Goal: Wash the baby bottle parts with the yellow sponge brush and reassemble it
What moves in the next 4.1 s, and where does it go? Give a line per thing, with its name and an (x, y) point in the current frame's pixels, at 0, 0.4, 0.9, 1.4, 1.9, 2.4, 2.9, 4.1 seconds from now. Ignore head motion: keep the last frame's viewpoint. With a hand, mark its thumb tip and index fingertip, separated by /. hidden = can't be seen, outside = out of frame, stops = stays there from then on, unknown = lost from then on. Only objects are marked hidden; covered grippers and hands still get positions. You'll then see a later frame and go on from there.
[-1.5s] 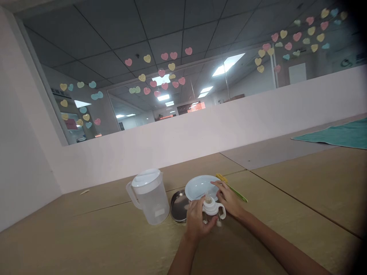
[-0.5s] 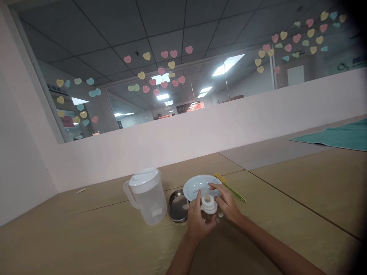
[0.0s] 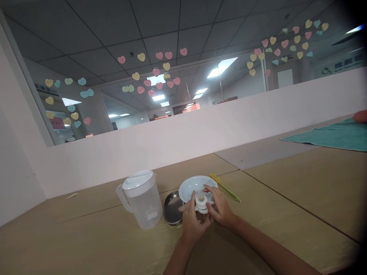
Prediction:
white bottle collar ring: (201, 200) (200, 199) (204, 192) (207, 185) (220, 173) (217, 181) (209, 189) (212, 187)
bottle straw with disc and white weight: hidden hidden hidden hidden (210, 184) (205, 186) (199, 194) hidden
clear silicone nipple: (201, 196) (198, 196) (203, 187) (208, 185) (224, 171) (220, 182) (212, 187) (214, 186)
right hand: (207, 201)/(204, 185) (202, 204)/(198, 195) (205, 194)/(202, 185) (209, 193)/(207, 179) (220, 175)/(224, 171) (212, 184)/(217, 178) (208, 187)/(211, 185) (210, 188)/(212, 185)

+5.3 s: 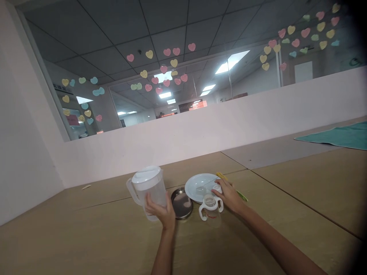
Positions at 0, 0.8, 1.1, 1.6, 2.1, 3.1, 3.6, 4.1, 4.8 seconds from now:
clear plastic pitcher with white lid: (150, 192) (161, 187) (168, 186) (170, 186) (179, 186) (153, 189) (151, 190) stops
yellow sponge brush with green handle: (231, 186) (231, 186) (231, 186) (231, 186) (231, 186) (231, 186) (230, 185) (234, 178) (234, 177)
left hand: (168, 193)/(149, 193) (170, 192)/(149, 188) (175, 195)/(160, 185) (176, 195)/(163, 185) (181, 201)/(164, 189) (165, 193)/(141, 194) (170, 193)/(149, 191) (212, 190)/(210, 193) (203, 188)/(201, 186)
right hand: (214, 189)/(214, 183) (219, 185)/(215, 187) (214, 197)/(216, 205) (215, 196)/(219, 206) (215, 195)/(220, 206) (227, 183)/(229, 179) (235, 193)/(231, 188) (237, 185)/(235, 179) (236, 183)/(234, 178)

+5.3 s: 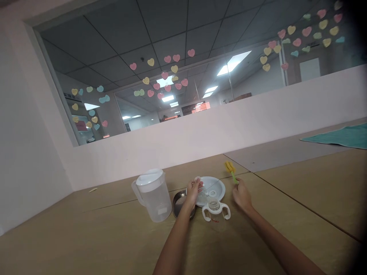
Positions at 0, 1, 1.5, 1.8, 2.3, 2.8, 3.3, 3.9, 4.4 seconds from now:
yellow sponge brush with green handle: (235, 176) (207, 186) (212, 180) (206, 186) (209, 191) (212, 186) (214, 184) (213, 184) (209, 186)
bottle straw with disc and white weight: (197, 181) (187, 187) (185, 186) (185, 185) (184, 185) (175, 185) (180, 197) (177, 207) (177, 207)
clear bottle cap: (200, 195) (200, 195) (200, 195) (200, 195) (200, 195) (200, 195) (200, 195) (200, 195) (193, 192)
left hand: (199, 177)/(199, 181) (192, 187)/(189, 188) (189, 187)/(188, 186) (188, 188)/(187, 186) (188, 187)/(186, 186) (179, 185)/(176, 184) (183, 197)/(181, 195) (201, 196)/(203, 200) (195, 192)/(195, 183)
right hand: (237, 186)/(236, 179) (220, 194)/(218, 192) (221, 187)/(217, 185) (216, 191)/(213, 192) (221, 193)/(220, 196) (223, 189)/(220, 189) (223, 188)/(222, 188) (223, 189)/(221, 188) (220, 191)/(218, 192)

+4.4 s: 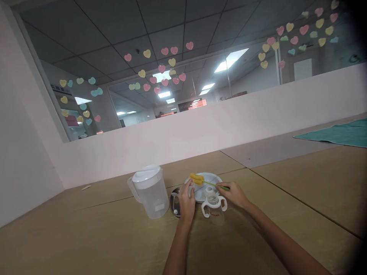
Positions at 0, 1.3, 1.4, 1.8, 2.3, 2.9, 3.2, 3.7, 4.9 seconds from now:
yellow sponge brush with green handle: (208, 183) (207, 187) (207, 189) (210, 179) (210, 178) (210, 179) (210, 179) (215, 175) (216, 176)
clear bottle cap: (192, 189) (190, 188) (194, 190) (178, 188) (178, 195) (180, 195) stops
clear silicone nipple: hidden hidden hidden hidden (204, 195) (204, 195) (204, 195) (206, 192) (181, 194)
left hand: (192, 188)/(192, 179) (190, 193)/(193, 181) (195, 194)/(197, 184) (182, 186)/(175, 183) (181, 193)/(175, 186) (185, 199)/(179, 187) (183, 201)/(184, 186) (209, 192)/(211, 189) (179, 197)/(181, 187)
right hand: (218, 187)/(215, 188) (221, 181)/(229, 194) (221, 182)/(229, 195) (228, 178)/(231, 191) (227, 176)/(227, 188) (226, 178)/(227, 187) (226, 178)/(226, 187) (231, 176)/(231, 184) (231, 177)/(230, 184)

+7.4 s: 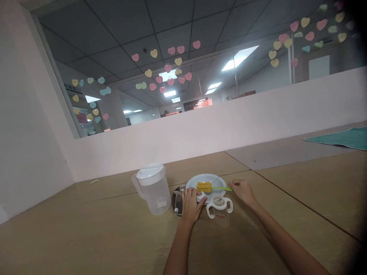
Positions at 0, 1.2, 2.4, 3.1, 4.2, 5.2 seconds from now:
clear baby bottle with white handles: (220, 210) (220, 210) (220, 210) (232, 209) (192, 191) (187, 189)
yellow sponge brush with green handle: (214, 188) (215, 189) (221, 177) (220, 176) (217, 186) (216, 184)
white bottle collar ring: (201, 196) (196, 190) (189, 193) (189, 204) stops
left hand: (205, 196)/(200, 196) (194, 190)/(194, 186) (191, 193)/(191, 187) (241, 219)/(229, 197) (191, 194)/(195, 182) (187, 191)/(194, 181)
right hand: (230, 183)/(236, 191) (230, 183)/(238, 190) (240, 178)/(244, 186) (238, 177)/(243, 186) (233, 179)/(241, 186) (234, 176)/(241, 184)

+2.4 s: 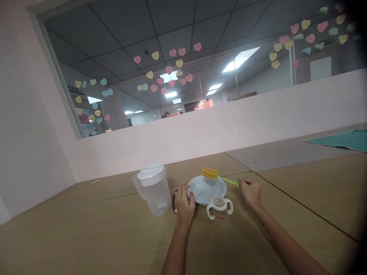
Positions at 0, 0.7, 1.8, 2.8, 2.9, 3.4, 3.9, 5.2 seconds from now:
clear baby bottle with white handles: (220, 211) (232, 210) (192, 191) (187, 190) (188, 191) (183, 188) (223, 212) (224, 212)
yellow sponge brush with green handle: (221, 178) (220, 177) (217, 187) (216, 185) (224, 177) (230, 175) (231, 183) hidden
white bottle collar ring: (189, 193) (189, 205) stops
left hand: (191, 193)/(191, 188) (241, 220)/(229, 198) (191, 195)/(196, 183) (187, 192)/(194, 182) (185, 192)/(192, 182) (189, 186)/(174, 178) (230, 222)/(219, 198) (183, 198)/(183, 203)
right hand: (240, 179)/(244, 187) (238, 178)/(243, 187) (233, 180)/(241, 187) (234, 177)/(241, 185) (241, 176)/(247, 184) (246, 179)/(247, 186) (241, 183)/(239, 186) (218, 179)/(217, 183)

